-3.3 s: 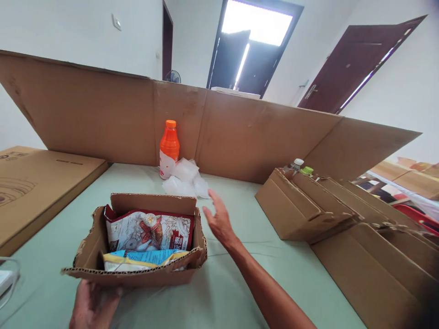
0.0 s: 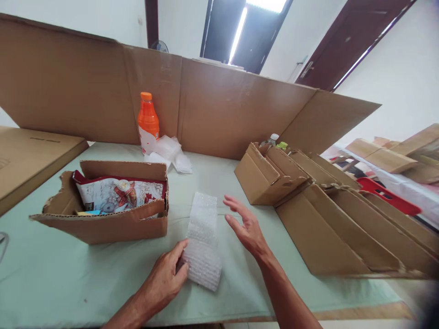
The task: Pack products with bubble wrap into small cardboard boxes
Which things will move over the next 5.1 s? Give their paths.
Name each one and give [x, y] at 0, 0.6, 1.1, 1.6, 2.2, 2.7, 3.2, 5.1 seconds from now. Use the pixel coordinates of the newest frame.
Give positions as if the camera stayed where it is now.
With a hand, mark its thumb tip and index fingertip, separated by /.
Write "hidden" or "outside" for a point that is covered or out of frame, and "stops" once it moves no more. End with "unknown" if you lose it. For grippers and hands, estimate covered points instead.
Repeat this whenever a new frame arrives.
bubble wrap strip: [202, 239] [197, 234] [191, 235] [189, 247] [191, 252] [190, 259] [153, 223] [73, 201]
left hand: [185, 266]/[193, 246] [182, 275]/[190, 249] [178, 258]/[182, 238] [176, 262]/[182, 241] [177, 252]/[184, 231] [174, 271]/[181, 235] [124, 271]/[109, 242] outside
right hand: [225, 215]/[219, 203] [208, 273]/[196, 267] [208, 276]/[199, 262] [205, 281]/[198, 264] [204, 263]/[201, 245] [201, 265]/[197, 252] [189, 221]/[188, 219] [187, 207]/[185, 204]

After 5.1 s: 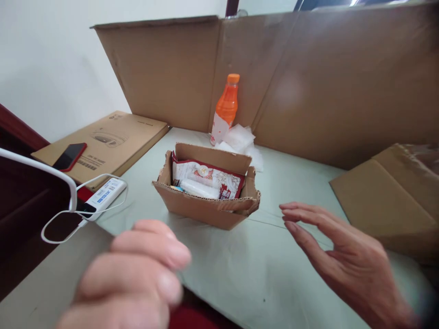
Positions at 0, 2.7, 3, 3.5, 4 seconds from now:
small cardboard box with white and blue snack bags: [208, 187] [146, 110] [157, 114] stops
small cardboard box with red snack packs: [391, 201] [391, 201] [391, 201] [391, 201] [400, 204]
left hand: [137, 283]/[150, 274] [158, 140]/[139, 132] [189, 184]/[185, 170] [232, 234]/[234, 216] outside/[298, 321]
right hand: [289, 224]/[282, 218] [215, 194]/[212, 185] [207, 200]/[202, 193] [250, 262]/[244, 254] outside/[433, 212]

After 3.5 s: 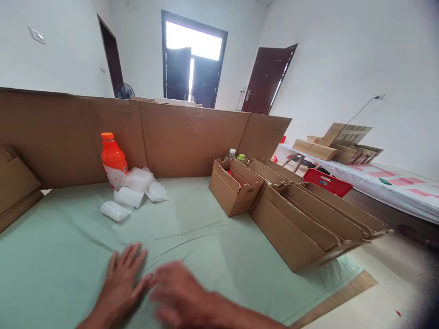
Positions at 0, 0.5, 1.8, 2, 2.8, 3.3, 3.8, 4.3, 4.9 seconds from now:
small cardboard box with red snack packs: [235, 186] [232, 185] [116, 234] [116, 234] [110, 231] [118, 227] [121, 227] [110, 225] [110, 225]
bubble wrap strip: [156, 192] [156, 192] [156, 192] [159, 187] [204, 225] [196, 243] [188, 246] [185, 259] [187, 264]
left hand: [147, 274]/[148, 252] outside/[202, 311] [83, 261]/[75, 249] [88, 258]/[81, 248] [91, 261]/[81, 253] [93, 258]/[83, 245] [91, 261]/[81, 247] [92, 308]/[68, 281] [175, 316]/[189, 294]
right hand: [158, 292]/[154, 288] [229, 187]/[229, 186] [168, 216]/[164, 212] [165, 199]/[159, 190] [218, 217]/[216, 216] [212, 259]/[206, 254] [195, 285]/[185, 265] [194, 283]/[186, 281] [207, 301]/[197, 287]

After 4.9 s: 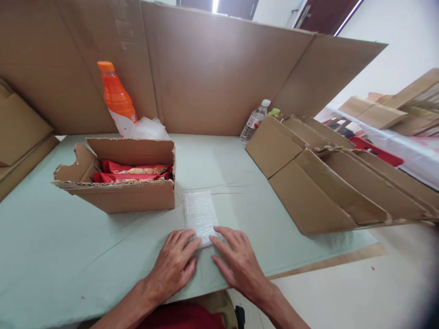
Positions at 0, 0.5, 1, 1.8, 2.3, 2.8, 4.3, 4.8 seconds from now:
small cardboard box with red snack packs: [122, 175] [122, 175] [122, 175] [135, 176] [139, 181] [138, 178] outside outside
bubble wrap strip: [200, 218] [200, 233] [193, 243] [161, 167] [101, 188] hidden hidden hidden
left hand: [190, 254]/[202, 241] [185, 244]/[194, 234] [178, 259]/[173, 235] [85, 199]/[60, 170] [89, 209]/[74, 183] [83, 210]/[68, 194] outside outside
right hand: [219, 248]/[210, 237] [221, 251]/[215, 244] [204, 246]/[198, 245] [193, 175]/[197, 174] [136, 187]/[139, 193] [184, 187]/[184, 181] [124, 187]/[132, 171] [135, 198]/[134, 187]

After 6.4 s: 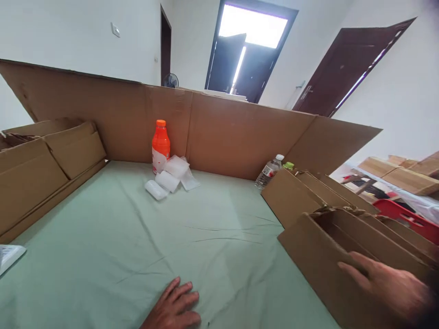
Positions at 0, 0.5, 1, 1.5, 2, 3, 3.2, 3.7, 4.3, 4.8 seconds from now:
small cardboard box with red and beige snack packs: [343, 265] [201, 247] [204, 208] [203, 194] [204, 194] [201, 194] stops
bubble wrap strip: [156, 190] [156, 190] [156, 190] [155, 188] [154, 210] [156, 238] [153, 244] [150, 240] [152, 260] [156, 275]
left hand: outside/[203, 318] [150, 286]/[153, 246] [171, 229]/[172, 210] [149, 204]/[160, 191] [142, 228]/[147, 218] [146, 277]/[153, 269] [144, 276]/[148, 255] [138, 262]/[140, 245] [139, 289]/[147, 269] [137, 301]/[147, 272]
right hand: [335, 249]/[346, 254] [289, 259]/[270, 246] [231, 227]/[224, 221] [226, 216]/[221, 215] [226, 216]/[221, 216] [225, 240]/[225, 226] [193, 284]/[193, 245] [170, 281]/[157, 269] [172, 293]/[164, 282] [169, 303]/[160, 288]

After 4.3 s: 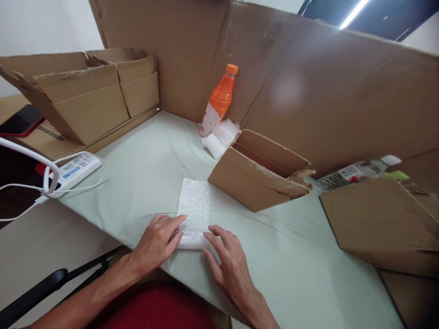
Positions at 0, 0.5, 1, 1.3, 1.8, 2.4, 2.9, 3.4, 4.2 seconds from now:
small cardboard box with red and beige snack packs: [259, 171] [259, 171] [259, 171] [259, 171] [259, 171] [267, 177] [244, 210] [247, 204] [248, 212]
bubble wrap strip: [193, 214] [195, 227] [192, 235] [192, 228] [201, 249] [286, 251] [248, 207] [241, 216] [241, 216]
left hand: [180, 230]/[189, 219] [177, 238]/[189, 221] [174, 240]/[188, 219] [178, 229]/[179, 210] [191, 246]/[194, 215] [239, 175]/[249, 181] [211, 225]/[231, 235] [185, 219]/[202, 203] [194, 248]/[188, 214]
right hand: [208, 248]/[202, 236] [202, 252]/[196, 238] [203, 251]/[198, 236] [200, 248]/[194, 234] [201, 269]/[202, 236] [279, 258]/[277, 249] [253, 212]/[249, 212] [307, 219]/[292, 208] [261, 233]/[258, 233]

